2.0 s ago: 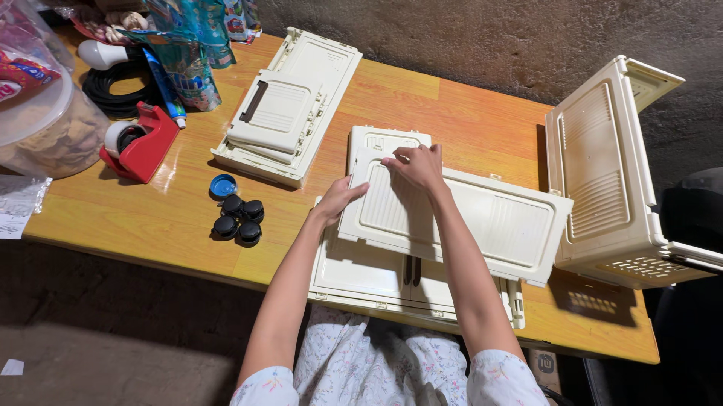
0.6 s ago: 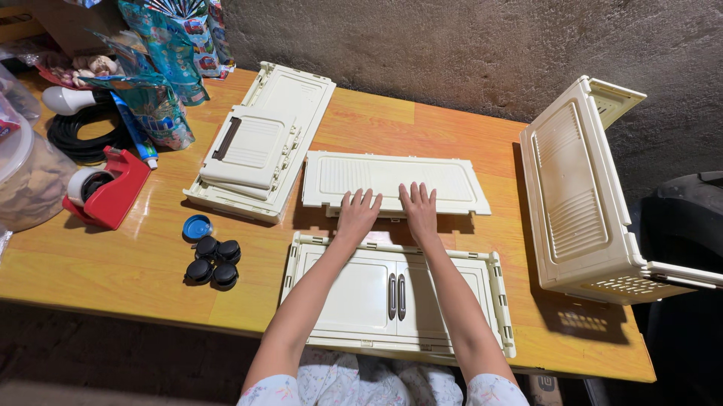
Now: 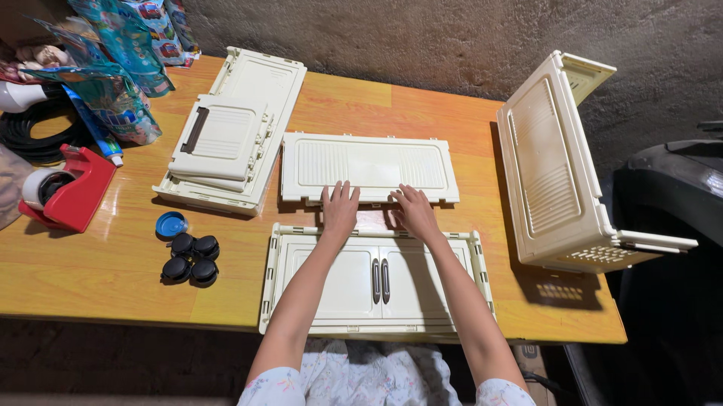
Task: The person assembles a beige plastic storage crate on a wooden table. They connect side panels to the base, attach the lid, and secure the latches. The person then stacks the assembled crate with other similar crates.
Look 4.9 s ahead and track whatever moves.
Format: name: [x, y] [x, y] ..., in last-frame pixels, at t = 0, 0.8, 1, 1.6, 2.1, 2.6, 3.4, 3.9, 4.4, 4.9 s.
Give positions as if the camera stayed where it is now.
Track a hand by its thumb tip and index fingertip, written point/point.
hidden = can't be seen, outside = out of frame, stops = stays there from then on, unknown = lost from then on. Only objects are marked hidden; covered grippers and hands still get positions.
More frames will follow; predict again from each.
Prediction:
beige double-door panel with brown handles: [380, 281] [380, 281] [380, 281] [380, 281] [384, 263] [384, 262] [380, 262] [383, 263] [387, 256] [386, 255]
beige crate base tray: [377, 285] [377, 285] [377, 285] [377, 285] [377, 285] [377, 285] [377, 285] [387, 271] [386, 266] [383, 264]
left hand: [347, 208]/[355, 189] [399, 250]/[386, 232] [399, 240]/[384, 224] [460, 310]/[452, 292] [461, 315]/[453, 293] [464, 310]/[455, 290] stops
right hand: [394, 212]/[393, 194] [413, 278]/[421, 253] [410, 271]/[419, 247] [477, 299]/[473, 288] [468, 303]/[466, 291] [470, 301]/[470, 289] [460, 238]/[475, 227] [468, 267]/[480, 248] [463, 302]/[488, 259] [463, 300]/[483, 248]

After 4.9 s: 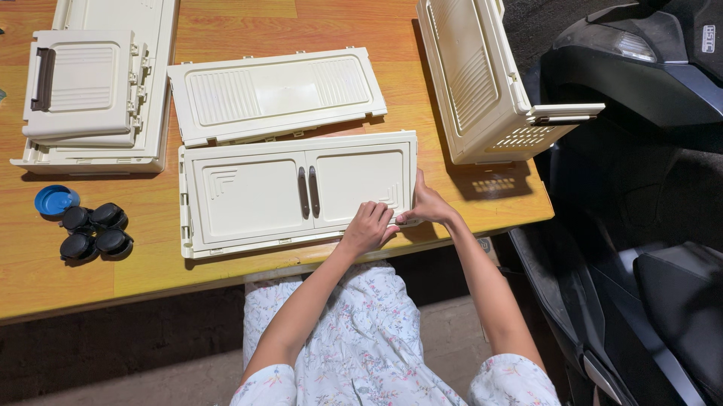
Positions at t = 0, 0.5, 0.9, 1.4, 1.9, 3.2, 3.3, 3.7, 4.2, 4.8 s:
left hand: [397, 231]/[388, 213] [397, 232]/[388, 213] [397, 234]/[388, 211] [362, 231]/[361, 213] [358, 229]/[354, 210] [288, 242]/[269, 221] [287, 243]/[269, 222] [261, 233]/[246, 220] [251, 238]/[237, 225] [253, 237]/[238, 225]
right hand: [397, 222]/[410, 167] [397, 223]/[405, 170] [395, 203]/[405, 172] [405, 194]/[416, 174] [371, 224]/[357, 205] [287, 246]/[271, 220] [289, 244]/[271, 220] [289, 239]/[273, 222] [286, 237]/[273, 223] [258, 243]/[252, 224]

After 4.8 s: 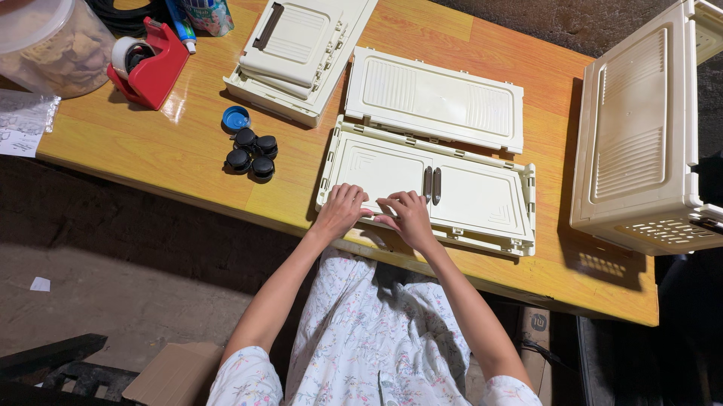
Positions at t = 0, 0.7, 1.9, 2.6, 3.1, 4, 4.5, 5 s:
beige double-door panel with brown handles: [430, 186] [427, 189] [430, 188] [452, 176] [480, 125] [450, 92] [446, 92] [446, 85]
left hand: [371, 213]/[363, 197] [347, 189]/[348, 181] [375, 195]/[362, 187] [374, 168]/[382, 166] [397, 123]/[409, 116] [394, 114]/[404, 99] [391, 123]/[401, 100] [403, 144]/[407, 133]
right hand: [377, 219]/[379, 201] [373, 215]/[372, 203] [381, 210]/[370, 194] [461, 204]/[471, 170] [501, 153]/[500, 143] [457, 134]/[465, 119] [459, 138]/[464, 124] [470, 151]/[477, 130]

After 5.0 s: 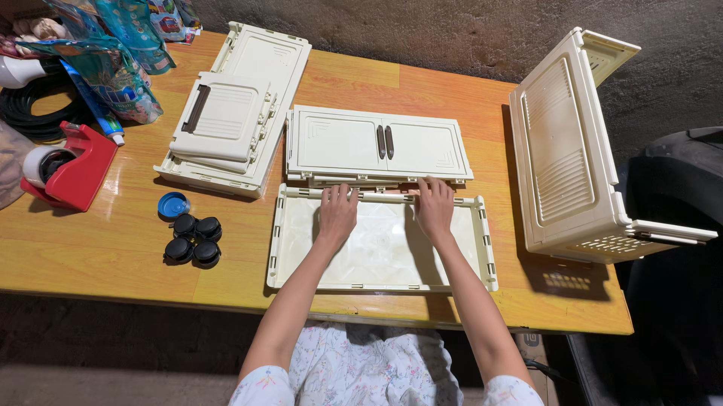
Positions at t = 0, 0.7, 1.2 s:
long ribbed beige panel: [373, 178] [376, 167] [388, 136]
beige double-door panel with brown handles: [382, 143] [387, 141] [399, 127]
left hand: [352, 203]/[354, 192] [353, 190]/[353, 174] [338, 168]/[316, 160]
right hand: [418, 197]/[420, 178] [417, 178]/[406, 158] [428, 157]/[422, 136]

